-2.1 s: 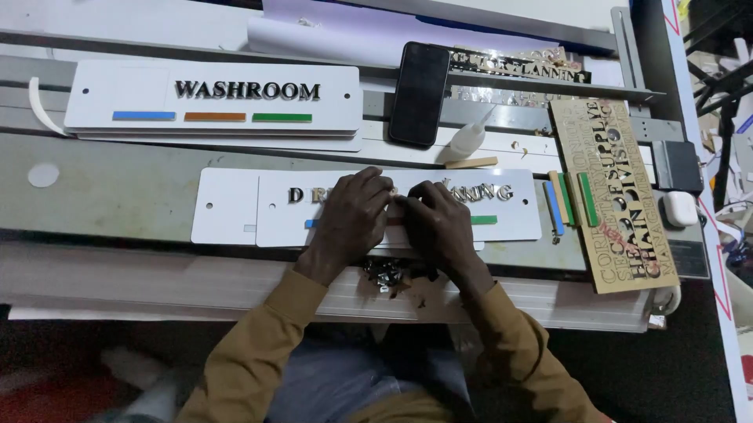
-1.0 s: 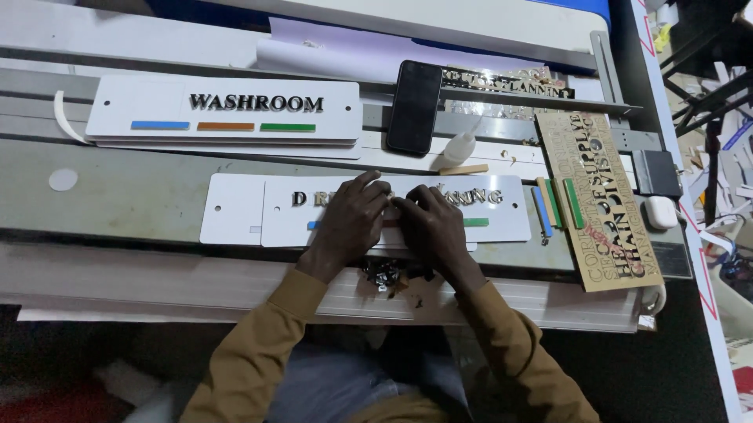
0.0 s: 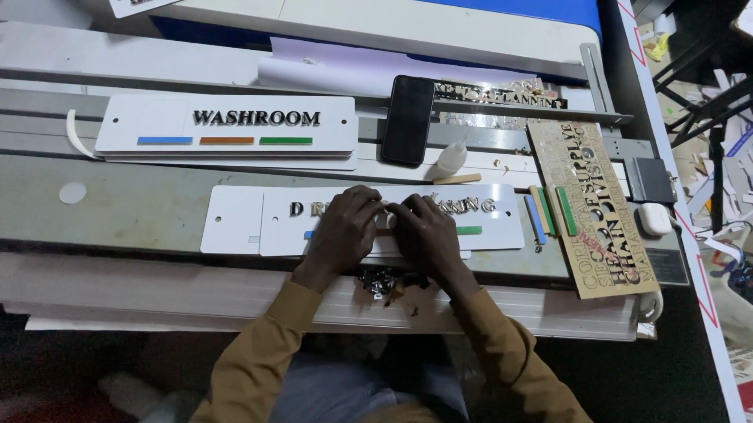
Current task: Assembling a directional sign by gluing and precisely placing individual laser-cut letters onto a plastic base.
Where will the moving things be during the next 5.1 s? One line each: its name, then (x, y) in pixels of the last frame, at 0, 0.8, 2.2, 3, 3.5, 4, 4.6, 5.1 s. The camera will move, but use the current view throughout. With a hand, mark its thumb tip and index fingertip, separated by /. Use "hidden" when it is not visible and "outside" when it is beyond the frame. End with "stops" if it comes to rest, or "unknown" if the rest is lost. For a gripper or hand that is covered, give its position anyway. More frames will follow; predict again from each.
small metallic letter P: hidden hidden hidden (431, 206) (431, 206) (430, 206) (417, 207) (382, 197)
left hand: (372, 218)/(383, 211) (373, 221)/(381, 216) (372, 222)/(382, 208) (417, 214)/(422, 194) (432, 211)/(428, 202) (429, 215)/(422, 200) (424, 213)/(420, 201) (384, 205)/(387, 189)
right hand: (396, 225)/(389, 208) (395, 228)/(391, 210) (400, 228)/(393, 205) (493, 201)/(495, 188) (487, 197)/(486, 188) (486, 198)/(485, 190) (485, 201)/(483, 191) (455, 172)/(482, 135)

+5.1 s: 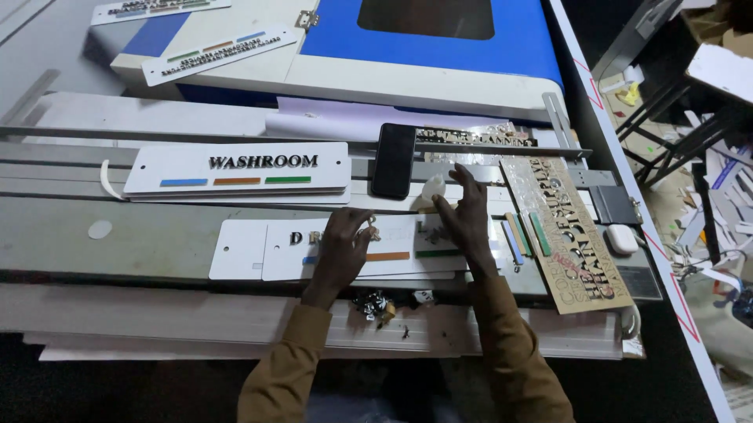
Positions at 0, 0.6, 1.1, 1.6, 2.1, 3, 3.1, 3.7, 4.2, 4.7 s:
small translucent glue bottle: (433, 190) (444, 212) (439, 226) (433, 231) (435, 231) stops
right hand: (434, 198)/(456, 166) (432, 218)/(449, 200) (427, 225)/(437, 217) (425, 229)/(435, 222) (426, 230)/(435, 224) (426, 228)/(435, 222) (426, 228)/(434, 222) (425, 228)/(433, 224) (427, 225)/(435, 223) (430, 224)/(439, 220)

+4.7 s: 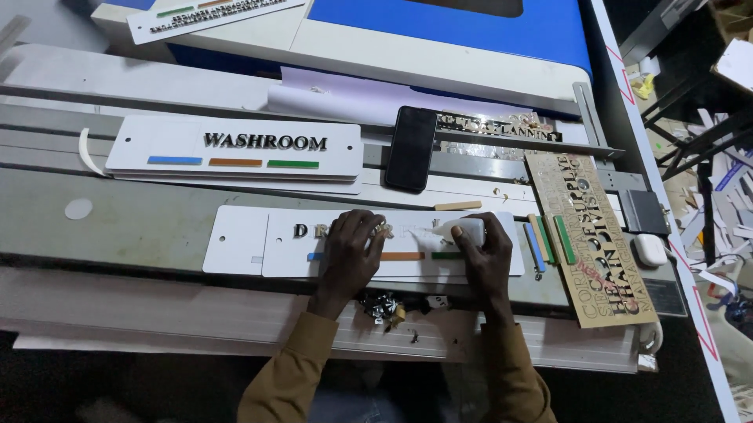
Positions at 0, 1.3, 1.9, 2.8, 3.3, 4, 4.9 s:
small translucent glue bottle: (462, 231) (479, 207) (457, 183) stops
small metallic letter P: (380, 228) (382, 228) (384, 232) (406, 228) stops
left hand: (386, 231)/(385, 221) (385, 234)/(389, 218) (392, 239)/(391, 215) (398, 242)/(398, 212) (397, 238)/(396, 233) (395, 240)/(400, 236) (394, 239)/(400, 238)
right hand: (453, 227)/(461, 222) (473, 213)/(489, 189) (479, 199)/(489, 182) (411, 229)/(409, 223) stops

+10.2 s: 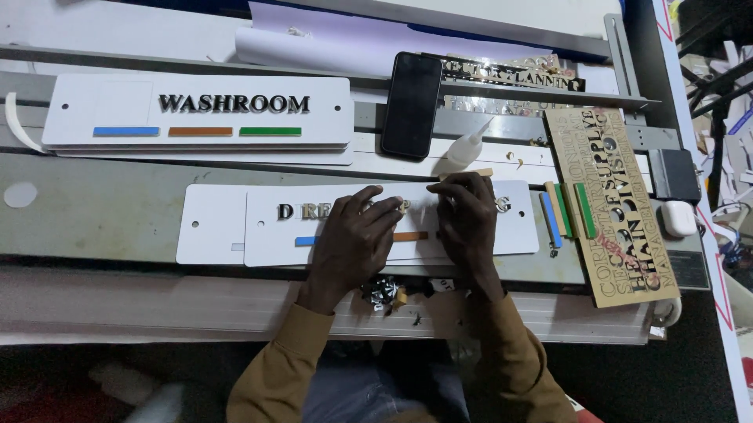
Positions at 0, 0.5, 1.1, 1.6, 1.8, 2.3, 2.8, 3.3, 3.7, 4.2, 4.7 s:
right hand: (444, 195)/(430, 190) (449, 196)/(436, 189) (421, 207)/(412, 204) (420, 210)/(411, 207) (419, 210)/(412, 207) (419, 211)/(412, 208) (423, 209)/(414, 208) (420, 212)/(415, 211) (418, 216)/(414, 212) stops

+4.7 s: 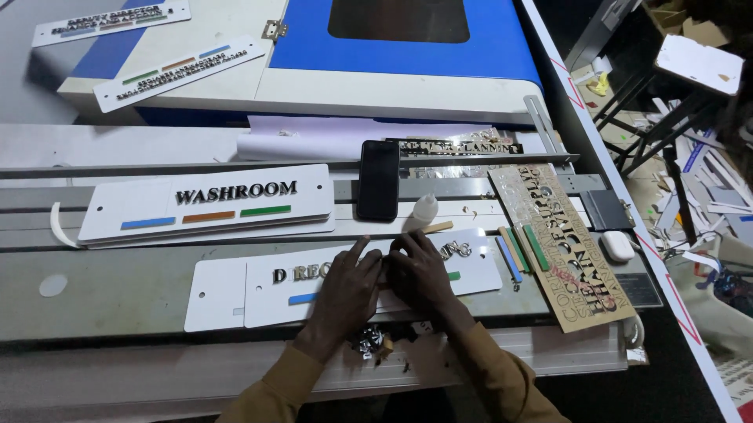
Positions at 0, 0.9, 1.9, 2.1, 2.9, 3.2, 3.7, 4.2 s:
left hand: (377, 283)/(384, 261) (371, 284)/(383, 269) (371, 283)/(377, 269) (366, 289)/(382, 272) (368, 282)/(375, 268) (363, 280)/(375, 262) stops
right hand: (390, 267)/(390, 263) (387, 267)/(387, 259) (390, 266)/(387, 262) (385, 269)/(387, 259) (388, 264)/(388, 266) (390, 266)/(387, 265) (393, 264)/(386, 261) (419, 246)/(407, 245)

